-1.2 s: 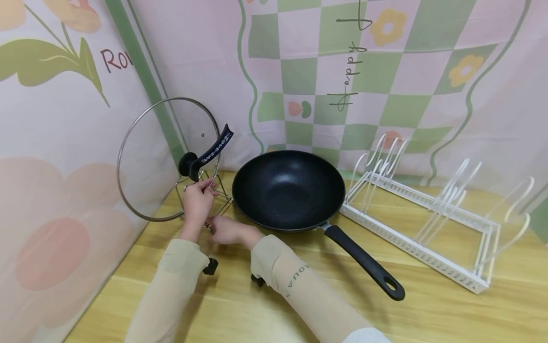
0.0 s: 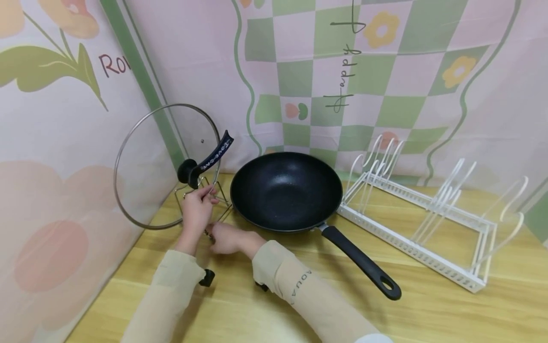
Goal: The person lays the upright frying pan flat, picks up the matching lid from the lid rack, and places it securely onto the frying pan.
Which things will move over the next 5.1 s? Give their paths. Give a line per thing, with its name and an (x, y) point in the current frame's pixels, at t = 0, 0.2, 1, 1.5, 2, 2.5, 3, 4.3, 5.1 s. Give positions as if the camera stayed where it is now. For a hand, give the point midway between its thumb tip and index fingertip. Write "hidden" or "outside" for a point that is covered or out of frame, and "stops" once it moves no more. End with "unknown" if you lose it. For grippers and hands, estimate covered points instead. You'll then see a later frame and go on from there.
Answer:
glass pan lid with black handle: (167, 167) (167, 167) (166, 170) (166, 172) (164, 175) (164, 175) (164, 176) (163, 185) (164, 186)
small metal wire lid rack: (203, 204) (204, 204) (205, 208) (205, 210) (205, 212) (204, 212) (204, 214) (204, 219) (204, 222)
left hand: (223, 189) (222, 190) (223, 194) (223, 196) (223, 200) (223, 200) (223, 202) (224, 207) (228, 206)
right hand: (218, 239) (217, 241) (218, 246) (219, 249) (221, 256) (221, 247) (212, 243) (221, 250) (242, 239)

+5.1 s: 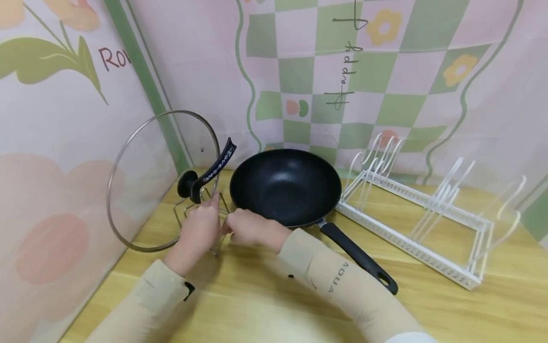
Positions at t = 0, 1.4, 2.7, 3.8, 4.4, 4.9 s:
glass pan lid with black handle: (164, 181) (163, 179) (164, 174) (162, 161) (164, 153) (165, 146)
right hand: (241, 235) (222, 164) (227, 163) (228, 155) (232, 151) (236, 146)

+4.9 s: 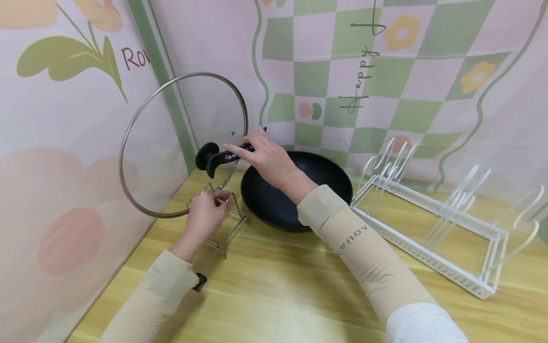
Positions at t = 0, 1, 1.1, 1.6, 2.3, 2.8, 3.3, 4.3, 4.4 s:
glass pan lid with black handle: (183, 145) (185, 133) (186, 131) (189, 124) (203, 116) (210, 113) (224, 109) (244, 104) (244, 103)
left hand: (240, 199) (240, 199) (240, 199) (240, 199) (241, 198) (240, 198) (239, 195) (231, 180) (228, 174)
right hand: (251, 147) (253, 140) (252, 139) (254, 136) (265, 132) (271, 131) (284, 129) (301, 127) (303, 127)

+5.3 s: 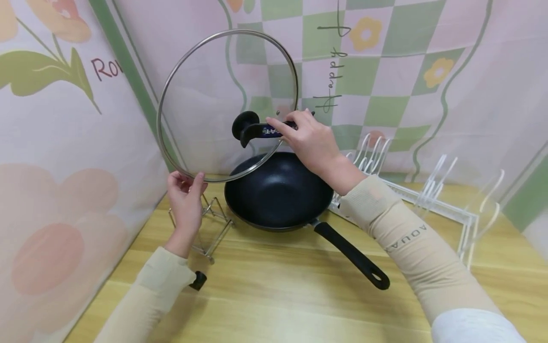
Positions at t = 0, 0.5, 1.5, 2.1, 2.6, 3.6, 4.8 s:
glass pan lid with black handle: (228, 106) (234, 107) (243, 108) (253, 110) (258, 111) (264, 113) (267, 118)
left hand: (207, 173) (211, 171) (216, 168) (223, 166) (224, 165) (228, 164) (230, 165)
right hand: (284, 128) (288, 128) (296, 131) (304, 135) (306, 136) (309, 137) (312, 139)

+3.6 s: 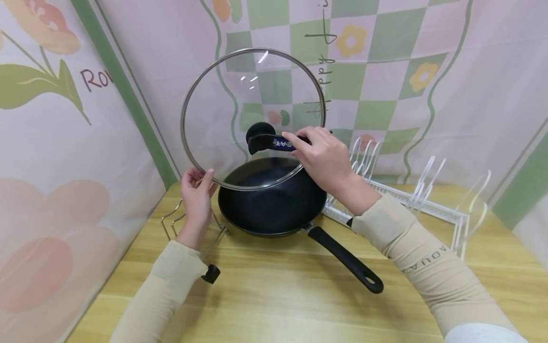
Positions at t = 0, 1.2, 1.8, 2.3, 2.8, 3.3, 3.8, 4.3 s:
glass pan lid with black handle: (253, 119) (256, 123) (255, 125) (258, 129) (259, 133) (259, 135) (260, 137) (261, 139)
left hand: (219, 170) (222, 171) (221, 174) (225, 178) (227, 182) stops

